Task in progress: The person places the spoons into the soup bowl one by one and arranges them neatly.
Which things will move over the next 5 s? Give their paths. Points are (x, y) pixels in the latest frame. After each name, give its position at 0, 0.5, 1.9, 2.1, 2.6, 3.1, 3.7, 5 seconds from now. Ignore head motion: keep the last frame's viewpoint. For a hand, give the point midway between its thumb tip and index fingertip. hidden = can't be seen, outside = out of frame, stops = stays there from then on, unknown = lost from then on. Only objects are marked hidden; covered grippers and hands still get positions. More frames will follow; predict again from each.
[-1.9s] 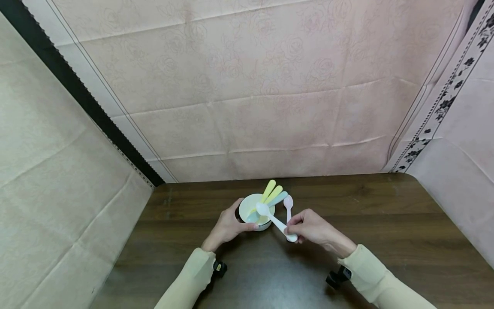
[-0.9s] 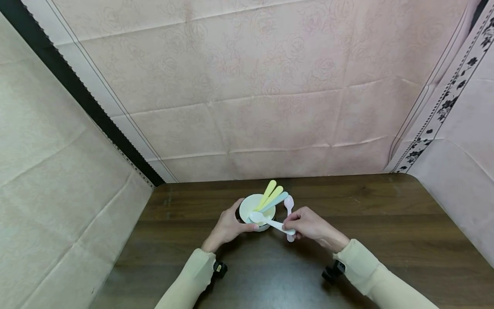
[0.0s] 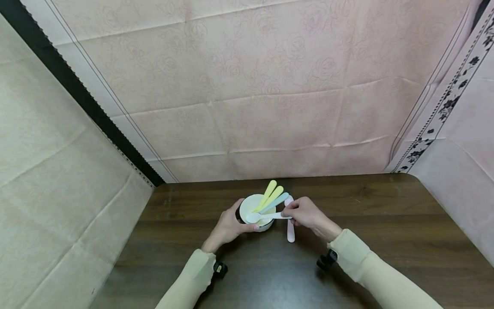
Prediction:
right hand: (280, 216) (282, 206) (284, 207) (285, 210) (289, 219) (290, 232) (292, 235) (288, 237)

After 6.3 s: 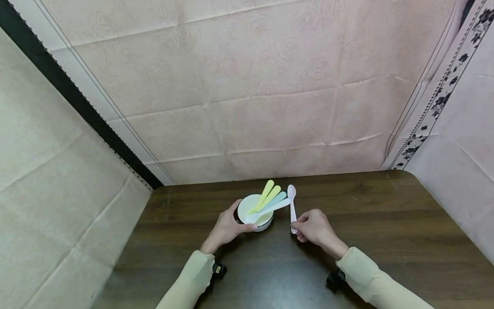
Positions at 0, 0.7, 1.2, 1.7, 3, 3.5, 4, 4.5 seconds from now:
pale pink plastic spoon: (293, 209) (293, 201) (283, 204) (276, 212) (270, 219) (269, 216) stops
right hand: (292, 228) (292, 220) (285, 224) (284, 226) (282, 220) (286, 208) stops

